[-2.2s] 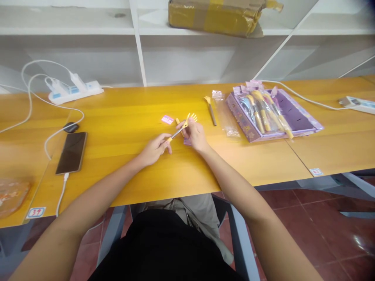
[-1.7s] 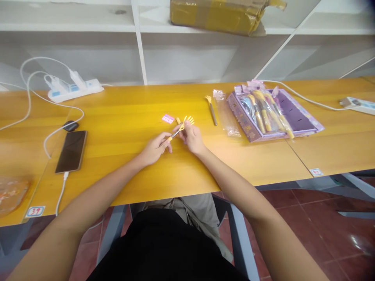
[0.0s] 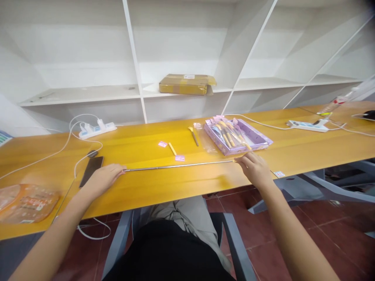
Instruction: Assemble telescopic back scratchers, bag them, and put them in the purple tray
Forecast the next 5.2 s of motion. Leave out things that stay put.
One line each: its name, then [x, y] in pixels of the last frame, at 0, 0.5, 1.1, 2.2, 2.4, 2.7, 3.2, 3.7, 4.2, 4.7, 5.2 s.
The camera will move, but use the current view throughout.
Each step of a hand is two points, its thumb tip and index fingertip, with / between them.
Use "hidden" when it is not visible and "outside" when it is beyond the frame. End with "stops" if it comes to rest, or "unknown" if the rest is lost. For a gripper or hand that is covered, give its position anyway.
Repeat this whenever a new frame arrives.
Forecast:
yellow telescopic back scratcher: [180, 165] [185, 172] [178, 172] [169, 178] [171, 177] [171, 172] [180, 170] [186, 175] [184, 177] [171, 181] [168, 157]
left hand: [123, 174]/[124, 173] [128, 177]/[130, 175] [146, 179]/[148, 178] [162, 181]/[162, 180] [160, 181]/[166, 177] [148, 176]/[154, 173] [118, 177]/[128, 174] [122, 180]/[130, 176] [136, 183]/[138, 178] [165, 184]/[167, 184] [165, 161]/[166, 162]
right hand: [238, 160]/[237, 162] [241, 171]/[239, 170] [216, 166]/[210, 167] [178, 177]/[178, 178] [179, 176]/[178, 177] [190, 172]/[190, 174] [238, 169]/[234, 170] [243, 174]/[241, 174] [233, 175]/[229, 173] [184, 180]/[179, 180] [188, 146]/[189, 145]

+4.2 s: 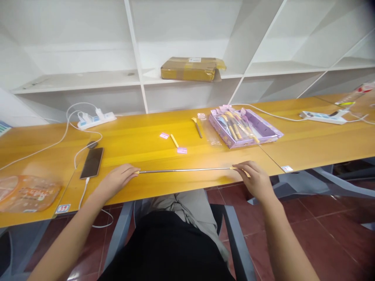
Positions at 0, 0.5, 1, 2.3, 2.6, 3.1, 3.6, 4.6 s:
yellow telescopic back scratcher: [186, 170] [172, 173] [169, 149] [163, 142] [163, 140] [166, 143] [183, 132] [171, 148]
clear plastic bag: [210, 130] [210, 130] [210, 130] [208, 127] [187, 134] [157, 142] [146, 140] [146, 139]
left hand: [136, 175]/[138, 170] [166, 177]/[168, 177] [166, 153]/[167, 154] [162, 146]/[162, 142] [162, 145]/[164, 147] [169, 152]/[168, 152] [156, 140]/[155, 143] [158, 141]/[157, 142]
right hand: [238, 169]/[233, 167] [186, 173]/[180, 173] [190, 138]/[192, 137] [214, 130]/[214, 131] [193, 125]/[193, 128] [170, 140]/[170, 142] [183, 130]/[181, 131] [170, 150]/[167, 145]

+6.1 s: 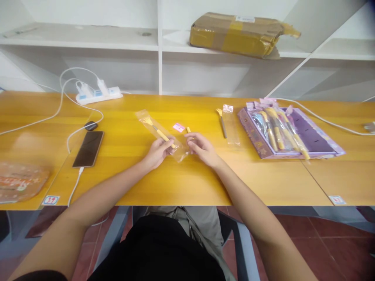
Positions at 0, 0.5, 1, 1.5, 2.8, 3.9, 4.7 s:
yellow telescopic back scratcher: [159, 133] [164, 132] [164, 132] [167, 132] [176, 169] [170, 192] [171, 191]
clear plastic bag: [161, 135] [161, 128] [161, 128] [164, 128] [178, 171] [170, 196] [171, 195]
small purple label card: hidden hidden hidden hidden [198, 151] [183, 146] [184, 144]
left hand: [175, 141]/[174, 139] [182, 148]/[181, 150] [185, 158]/[182, 156] [186, 158]/[183, 154] [162, 127]/[162, 134] [182, 155]/[182, 151] [183, 156]/[184, 151]
right hand: [189, 142]/[183, 138] [181, 152]/[183, 151] [179, 152]/[184, 147] [181, 148]/[186, 148] [199, 157]/[203, 150] [183, 142]/[194, 142] [183, 142]/[190, 140]

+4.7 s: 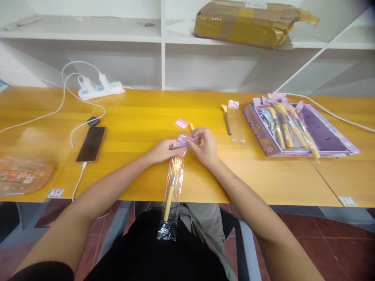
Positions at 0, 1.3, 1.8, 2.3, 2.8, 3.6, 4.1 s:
small purple label card: [186, 140] [179, 143] [181, 142] [179, 147] [179, 149] [180, 143] [180, 144]
left hand: [185, 152]/[186, 147] [185, 151]/[184, 148] [184, 149]/[183, 148] [184, 150]/[185, 148] [181, 143]/[184, 146] [184, 148]/[183, 146] [183, 145]/[183, 148]
right hand: [184, 138]/[192, 137] [182, 146]/[185, 142] [183, 145]/[184, 140] [186, 145]/[183, 142] [185, 142]/[184, 138] [186, 144]/[183, 142] [181, 146]/[184, 134]

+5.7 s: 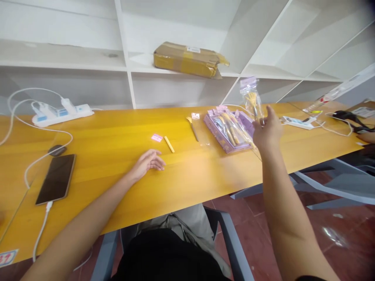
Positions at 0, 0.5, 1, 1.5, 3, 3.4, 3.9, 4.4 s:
yellow telescopic back scratcher: [257, 112] [230, 126] [233, 124] stops
metal scratcher rod with yellow claw: [193, 129] [193, 129] [193, 129] [191, 128] [192, 131] [185, 135] stops
yellow handle sleeve: [169, 144] [169, 144] [169, 144] [169, 144] [158, 155] stops
clear plastic bag: [254, 105] [228, 123] [232, 122] stops
small purple label card: [248, 84] [220, 108] stops
left hand: [157, 152]/[160, 155] [158, 153]/[161, 159] [155, 152]/[156, 157] [156, 153]/[157, 159] [161, 156]/[162, 153] stops
right hand: [251, 121]/[258, 110] [233, 129]/[232, 125] [210, 118]/[209, 119] [194, 131]/[193, 131] [183, 126]/[174, 139] [173, 135]/[170, 145] [172, 137]/[170, 147] [170, 140]/[167, 150]

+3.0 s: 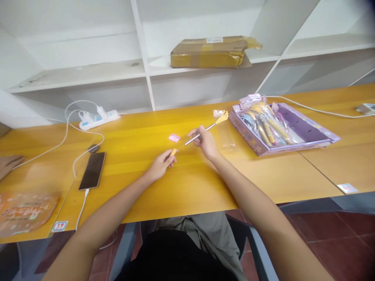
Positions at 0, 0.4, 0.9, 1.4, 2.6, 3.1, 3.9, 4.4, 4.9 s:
metal scratcher rod with yellow claw: [206, 130] [199, 134] [200, 134] [201, 135] [198, 135] [197, 135] [195, 136] [195, 136] [199, 137]
left hand: [176, 155]/[178, 153] [176, 155]/[181, 155] [177, 156]/[179, 154] [177, 157]/[179, 155] [177, 156]/[179, 155] [177, 156]/[180, 154] [177, 156]/[180, 154] [178, 156]/[179, 156] [178, 160]/[180, 163]
right hand: [199, 124]/[190, 138] [187, 134]/[186, 144] [186, 136]/[185, 147] [184, 139]/[182, 150] [182, 139]/[180, 151] [181, 141]/[179, 152] [180, 145]/[169, 151] [200, 131]/[184, 132] [212, 121]/[194, 126]

